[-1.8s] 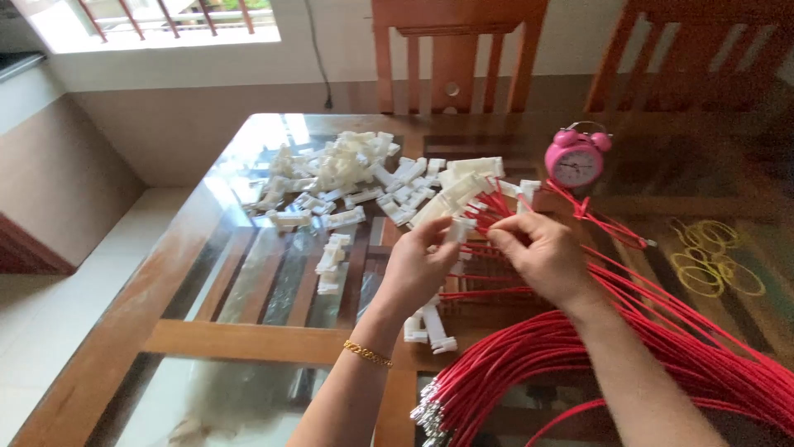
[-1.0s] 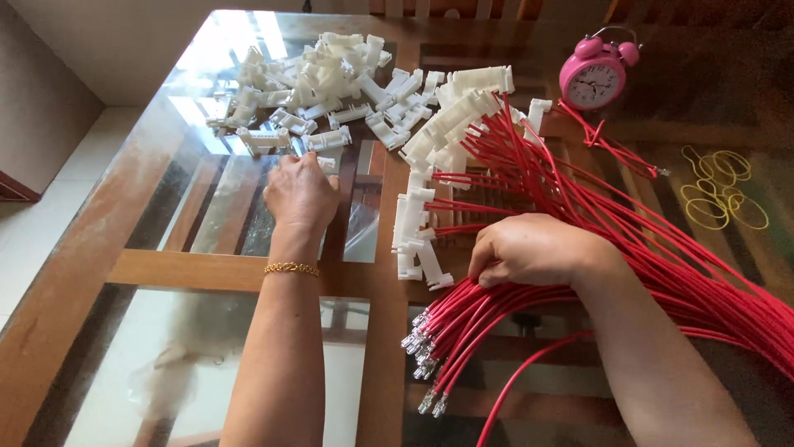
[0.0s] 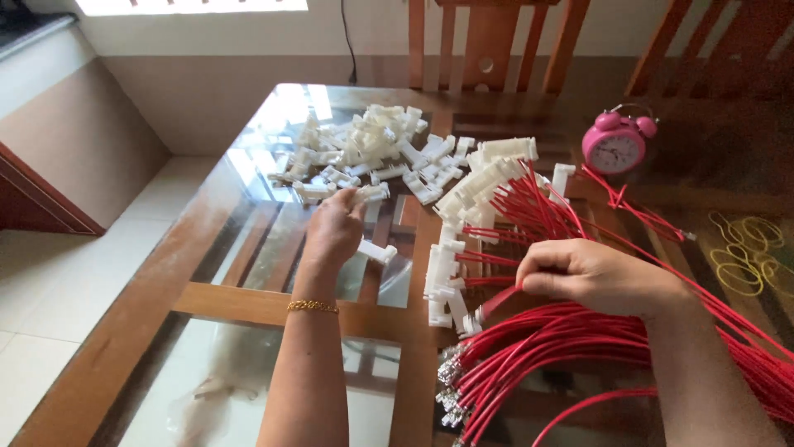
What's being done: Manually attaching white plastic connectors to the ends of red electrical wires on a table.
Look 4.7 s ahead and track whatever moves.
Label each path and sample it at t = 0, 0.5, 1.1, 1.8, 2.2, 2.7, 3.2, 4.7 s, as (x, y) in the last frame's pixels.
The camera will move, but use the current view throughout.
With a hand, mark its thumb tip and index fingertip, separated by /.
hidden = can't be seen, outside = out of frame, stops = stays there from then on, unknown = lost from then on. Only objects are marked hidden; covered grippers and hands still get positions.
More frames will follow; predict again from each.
white plastic connector: (356, 199) (438, 196) (458, 202) (467, 193) (472, 208) (468, 202) (475, 200) (487, 194)
red wire with metal terminal: (506, 296) (533, 219) (543, 202) (530, 207) (540, 197) stops
left hand: (362, 203)/(355, 190) (437, 187)/(450, 179) (449, 189)/(464, 177) (455, 187)/(442, 183) (468, 196)/(468, 179) (459, 190)/(459, 172) (468, 190)/(464, 170) (476, 197)/(474, 172)
right hand: (523, 287)/(522, 296) (538, 221)/(530, 222) (546, 197)/(539, 214) (536, 209)/(532, 217) (546, 203)/(543, 199) (546, 204)/(539, 206) (549, 205)/(543, 209) (547, 217)/(541, 219)

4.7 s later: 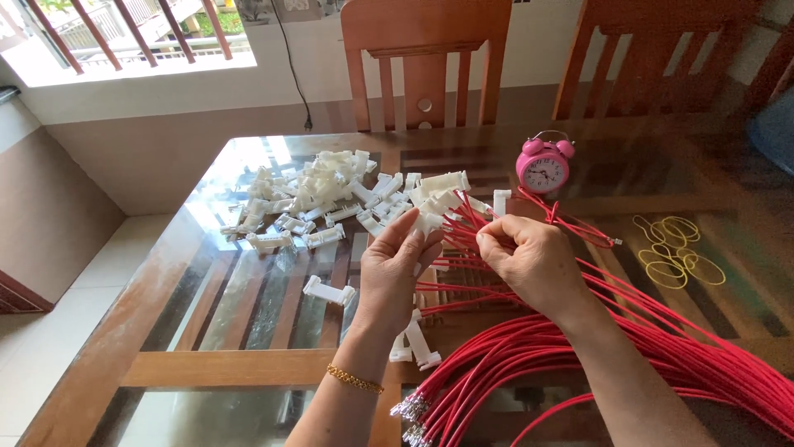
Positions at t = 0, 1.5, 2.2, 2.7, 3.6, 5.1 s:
white plastic connector: (329, 292) (329, 292) (329, 292) (329, 292) (335, 295) (423, 239)
red wire with metal terminal: (476, 231) (473, 234) (468, 238) (464, 246) hidden hidden
left hand: (418, 232)/(415, 209) (423, 235)/(423, 215) (435, 238)/(432, 213) (424, 240)/(419, 209) (331, 315)/(338, 275) (433, 256)/(427, 240)
right hand: (483, 244)/(479, 246) (474, 238)/(475, 237) (471, 245)/(470, 244) (471, 255)/(466, 247) (465, 280)/(466, 270) (465, 258)/(464, 263)

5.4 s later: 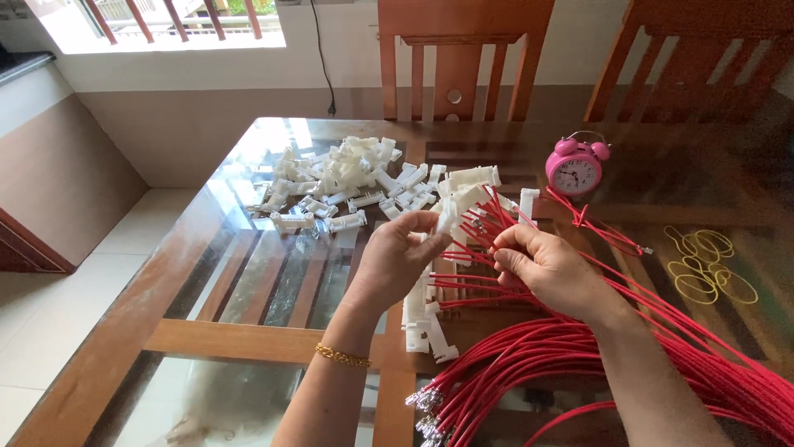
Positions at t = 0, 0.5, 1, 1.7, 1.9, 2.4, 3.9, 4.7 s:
white plastic connector: (444, 222) (437, 226) (444, 218) (445, 239) (441, 243) (441, 243) (448, 237) (455, 225)
red wire with metal terminal: (491, 245) (490, 243) (488, 241) (495, 235) (492, 237) (500, 233) (505, 231) (505, 227)
left hand: (449, 237)/(445, 223) (428, 225)/(447, 205) (435, 225)/(448, 199) (438, 233)/(446, 210) (437, 246)/(436, 205) (439, 246)/(440, 203) (450, 241)/(444, 201) (453, 235)/(448, 201)
right hand: (494, 254)/(487, 260) (495, 252)/(486, 258) (492, 250)/(487, 255) (498, 241)/(492, 245) (497, 245)/(496, 242) (504, 241)/(502, 235) (508, 241)/(507, 241) (511, 235)/(507, 231)

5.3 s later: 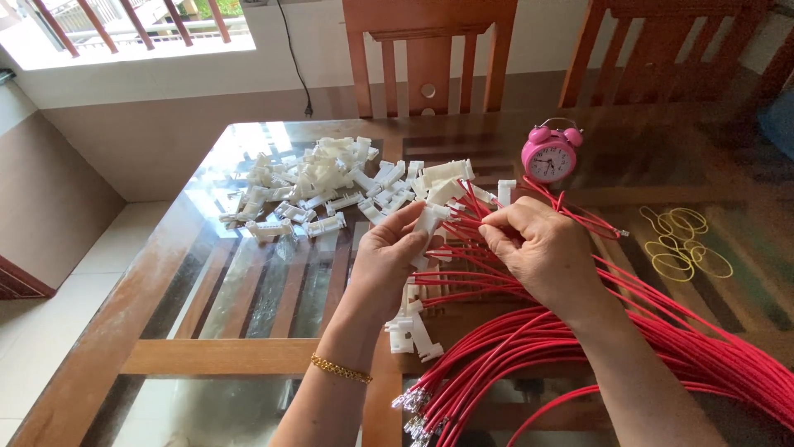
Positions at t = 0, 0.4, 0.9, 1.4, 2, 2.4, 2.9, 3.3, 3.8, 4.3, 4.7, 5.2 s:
white plastic connector: (427, 228) (426, 228) (428, 220) (437, 221) (443, 221) (446, 222) (470, 181) hidden hidden hidden hidden hidden
white plastic connector: (325, 225) (325, 225) (325, 225) (325, 225) (325, 225) (325, 225) (325, 225) (325, 225) (334, 230) (333, 215) (374, 220) (394, 229)
red wire with metal terminal: (478, 223) (476, 224) (474, 228) (475, 225) (476, 223) (479, 222) (511, 199) hidden hidden hidden hidden hidden
red wire with metal terminal: hidden hidden hidden hidden hidden hidden hidden hidden (467, 373) (471, 330) (481, 233) (475, 225)
left hand: (426, 232)/(422, 202) (423, 228)/(421, 201) (425, 229)/(422, 201) (437, 230)/(435, 201) (444, 232)/(439, 200) (451, 235)/(445, 203) (350, 215)/(349, 187) (325, 238)/(322, 209) (326, 239)/(331, 228) (344, 219)/(342, 206) (390, 230)/(393, 206) (402, 225)/(413, 210)
right hand: (482, 229)/(482, 228) (484, 229)/(481, 231) (480, 234)/(480, 235) (484, 230)/(481, 231) (482, 229)/(478, 230) (484, 226)/(483, 228) (521, 203)/(516, 187) (491, 245)/(486, 229) (475, 376)/(473, 369) (483, 324)/(484, 326) (484, 237)/(479, 241) (478, 230)/(475, 233)

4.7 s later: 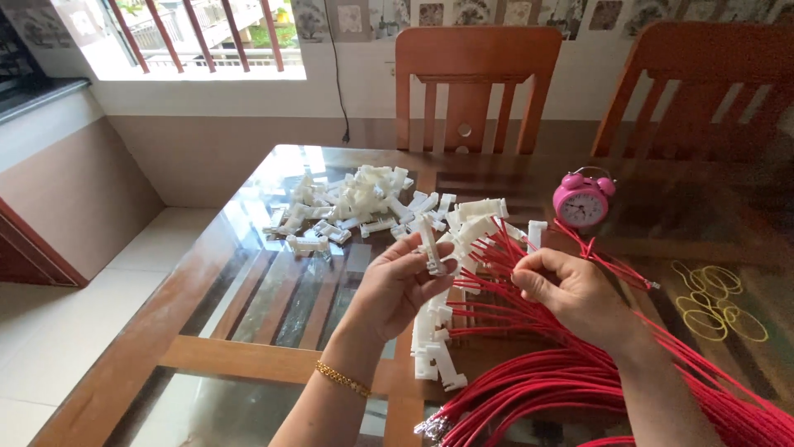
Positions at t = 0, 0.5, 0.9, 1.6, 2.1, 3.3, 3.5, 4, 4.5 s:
white plastic connector: (429, 246) (445, 256) (453, 263) (451, 263) (453, 264) (453, 266) (454, 265) (456, 262) (464, 261)
red wire with metal terminal: (512, 269) (508, 262) (520, 255) (515, 257) stops
left hand: (427, 257)/(431, 235) (438, 254)/(449, 241) (440, 259)/(461, 242) (437, 264)/(445, 234) (439, 264)/(447, 234) (443, 263)/(449, 237) (449, 266)/(453, 237) (448, 264)/(451, 236) (459, 269)/(463, 247)
right hand: (516, 274)/(510, 277) (511, 266)/(508, 269) (521, 259)/(517, 258) (517, 259)/(516, 260) (520, 267)/(518, 270) (522, 273)/(519, 282) (519, 274)/(520, 282) (519, 271)/(516, 277) (522, 269)/(519, 272)

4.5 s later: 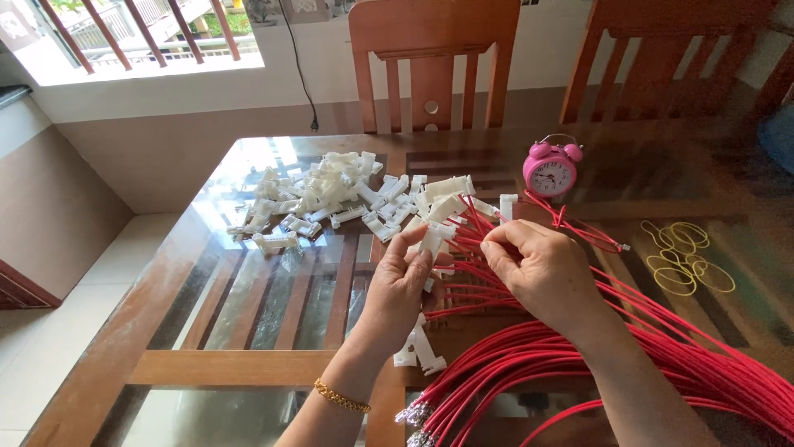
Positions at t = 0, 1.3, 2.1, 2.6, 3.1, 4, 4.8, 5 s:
white plastic connector: (432, 245) (433, 244) (427, 231) (453, 189) hidden hidden hidden hidden
white plastic connector: (275, 241) (275, 241) (275, 241) (261, 239) (251, 238) (399, 215) (405, 246) (411, 244)
red wire with metal terminal: (480, 242) (477, 243) (471, 243) (502, 228) hidden hidden hidden hidden
red wire with metal terminal: hidden hidden hidden hidden hidden (459, 367) (468, 351) (494, 274)
left hand: (426, 254)/(430, 230) (424, 247)/(431, 228) (417, 244)/(419, 219) (292, 229)/(291, 203) (268, 249)/(272, 243) (390, 225)/(390, 240) (411, 254)/(403, 229) (413, 256)/(409, 228)
right hand: (489, 247)/(485, 251) (483, 246)/(483, 248) (478, 249)/(472, 239) (511, 234)/(509, 216) (488, 292)/(480, 280) (461, 370)/(458, 366) (467, 351)/(470, 350) (504, 273)/(495, 277)

